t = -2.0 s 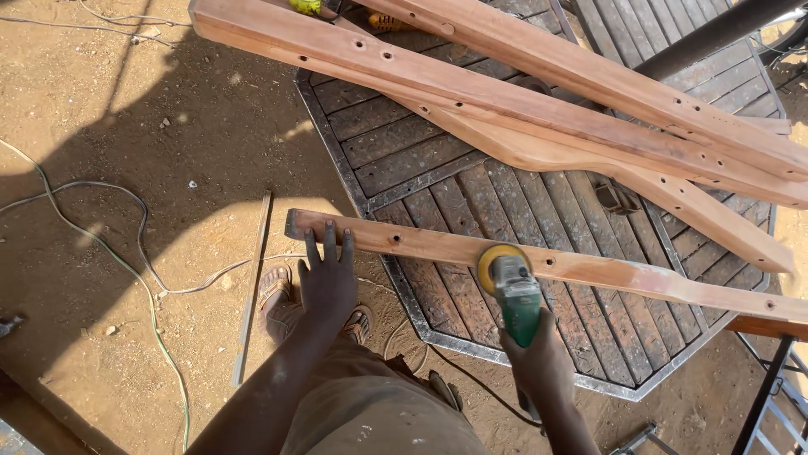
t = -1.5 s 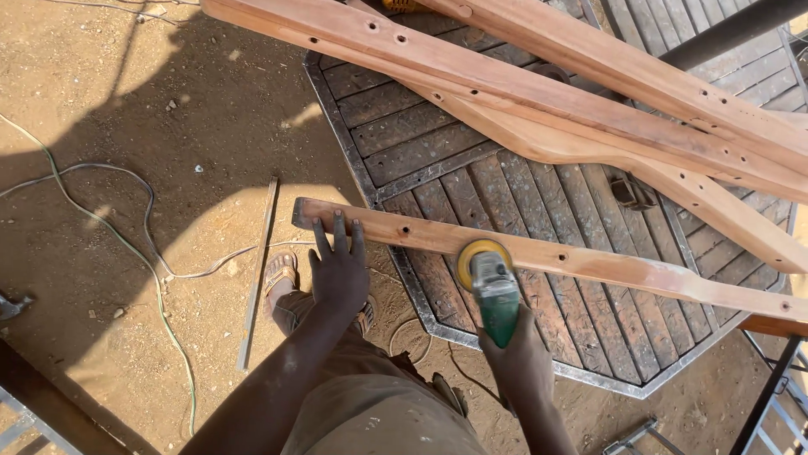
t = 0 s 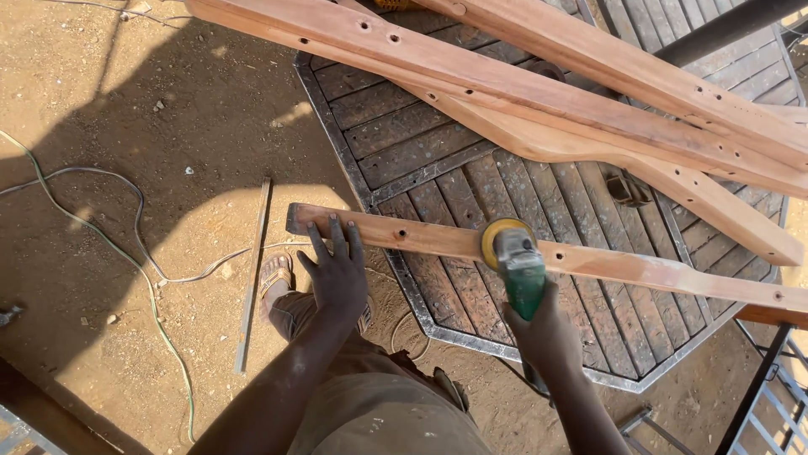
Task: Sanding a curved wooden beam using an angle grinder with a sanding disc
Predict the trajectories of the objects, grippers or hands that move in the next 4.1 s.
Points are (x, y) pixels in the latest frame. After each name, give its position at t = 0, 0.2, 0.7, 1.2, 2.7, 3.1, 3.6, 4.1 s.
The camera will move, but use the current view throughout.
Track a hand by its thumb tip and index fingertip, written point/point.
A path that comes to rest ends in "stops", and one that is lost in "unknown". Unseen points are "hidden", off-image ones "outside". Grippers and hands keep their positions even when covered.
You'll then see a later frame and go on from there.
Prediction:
green angle grinder with sanding disc: (523, 281) (498, 275) (599, 306) (484, 279) (390, 267) (425, 274) (449, 288) (331, 247)
slim curved wooden beam with a pale patch: (625, 267) (633, 272) (636, 274) (635, 270) (614, 242) (605, 236) (606, 243) (596, 241)
left hand: (354, 258)/(350, 225) (351, 254)/(347, 218) (350, 252)/(349, 216) (316, 242)/(315, 202) (298, 243)/(310, 204) (296, 242)/(307, 205) (288, 201)/(302, 205) (259, 182)/(297, 204)
right hand: (507, 309)/(541, 294) (491, 303)/(524, 275) (557, 316)/(603, 310) (464, 307)/(503, 290) (366, 291)/(410, 281) (384, 289)/(430, 294) (411, 294)/(457, 304) (315, 279)/(357, 256)

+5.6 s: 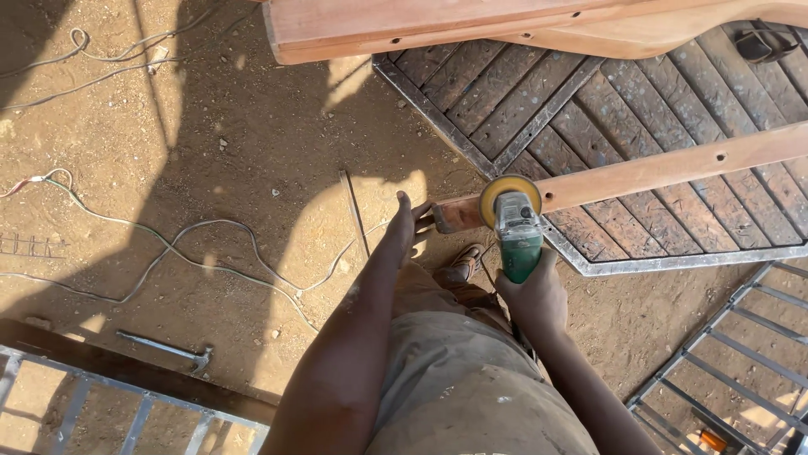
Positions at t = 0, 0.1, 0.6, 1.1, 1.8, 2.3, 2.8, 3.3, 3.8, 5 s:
green angle grinder with sanding disc: (519, 246) (499, 251) (502, 250) (485, 255) (490, 251) (578, 244) (549, 245) (480, 249) (543, 228) (611, 213)
slim curved wooden beam with a pale patch: (783, 144) (785, 147) (794, 145) (793, 145) (793, 144) (797, 144) (792, 141) (795, 136) (800, 136) outside
left hand: (396, 191)/(429, 202) (395, 193)/(430, 202) (390, 196)/(430, 203) (388, 195)/(429, 201) (389, 199)/(430, 202) (403, 196)/(430, 203) (390, 199)/(427, 205) (387, 198)/(426, 207) (387, 199)/(429, 207) (454, 220)/(427, 222)
right hand: (498, 276)/(534, 258) (486, 282)/(520, 259) (492, 286)/(526, 261) (479, 290)/(511, 261) (482, 286)/(515, 257) (543, 264)/(588, 253) (525, 276)/(562, 261) (477, 284)/(508, 256) (520, 262)/(556, 248) (602, 247)/(633, 224)

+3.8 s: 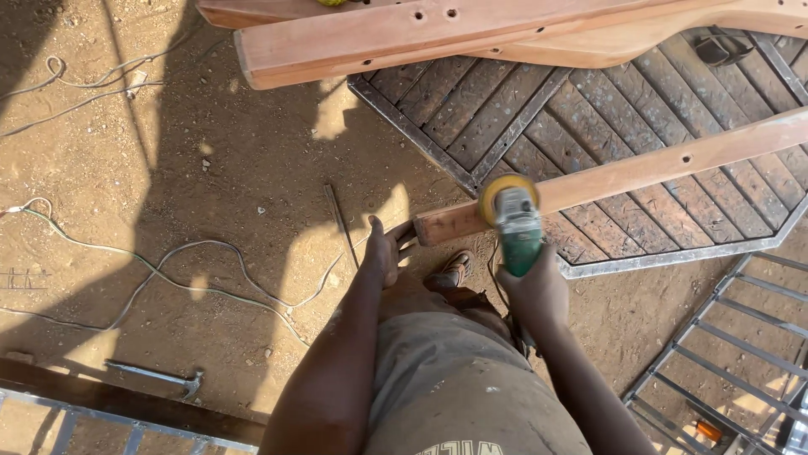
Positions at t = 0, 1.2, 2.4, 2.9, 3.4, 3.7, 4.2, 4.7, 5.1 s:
green angle grinder with sanding disc: (519, 239) (583, 220) (781, 188) outside outside outside outside outside outside
slim curved wooden beam with a pale patch: (752, 140) (807, 142) outside outside outside outside outside outside outside
left hand: (368, 217)/(410, 221) (434, 234)/(409, 238) (610, 199)/(576, 173) (600, 201)/(571, 177) (593, 206)/(562, 179) (595, 205)/(565, 178) (594, 204)/(565, 179) (601, 202)/(573, 178) (594, 204)/(566, 180)
right hand: (499, 273)/(533, 257) (577, 255)/(606, 231) (778, 221)/(805, 199) (790, 206)/outside outside outside outside (805, 208)/outside outside

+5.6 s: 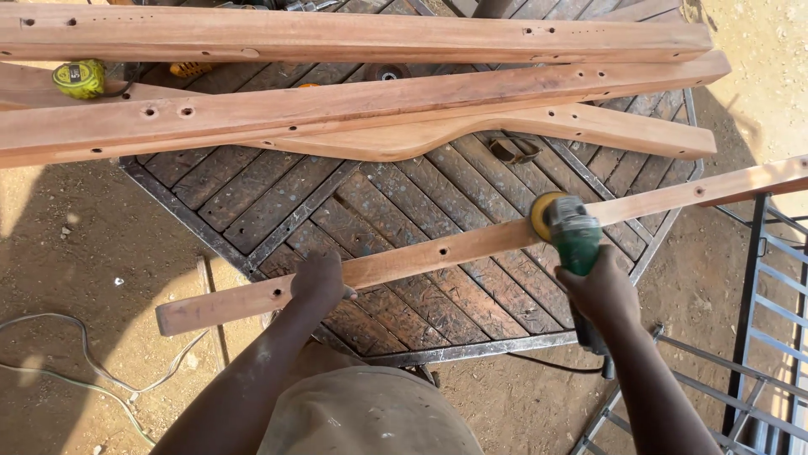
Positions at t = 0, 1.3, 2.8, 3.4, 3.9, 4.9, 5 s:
green angle grinder with sanding disc: (577, 250) (380, 297) (384, 308) (522, 431) (494, 439) (416, 388) (426, 390)
slim curved wooden beam with a pale patch: (545, 227) (518, 249) (492, 242) (530, 238) (479, 254) (297, 265) (305, 259)
left hand: (349, 291)/(328, 262) (245, 303)/(185, 285) (119, 362)/(103, 357) (383, 287)/(381, 247) (301, 305)/(302, 276) (278, 295)/(256, 264) (290, 270)/(277, 260)
right hand: (551, 272)/(591, 259) (376, 339)/(404, 305) (357, 337)/(399, 324) (523, 427)/(497, 416) (504, 438)/(482, 420) (420, 387)/(400, 374) (428, 393)/(408, 374)

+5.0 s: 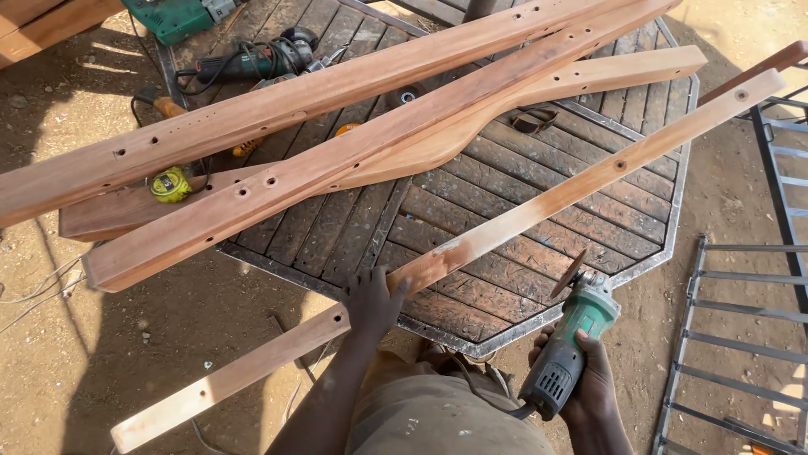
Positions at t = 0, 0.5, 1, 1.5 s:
green angle grinder with sanding disc: (574, 335) (561, 279) (550, 251) (547, 255)
slim curved wooden beam with a pale patch: (449, 255) (462, 236) (480, 217) (465, 230)
left hand: (403, 282)/(385, 279) (368, 246)/(368, 259) (371, 242)/(370, 259) (371, 244)/(363, 257)
right hand: (579, 335)/(549, 329) (549, 290)/(558, 284) (528, 260)/(552, 258) (533, 261)/(550, 259)

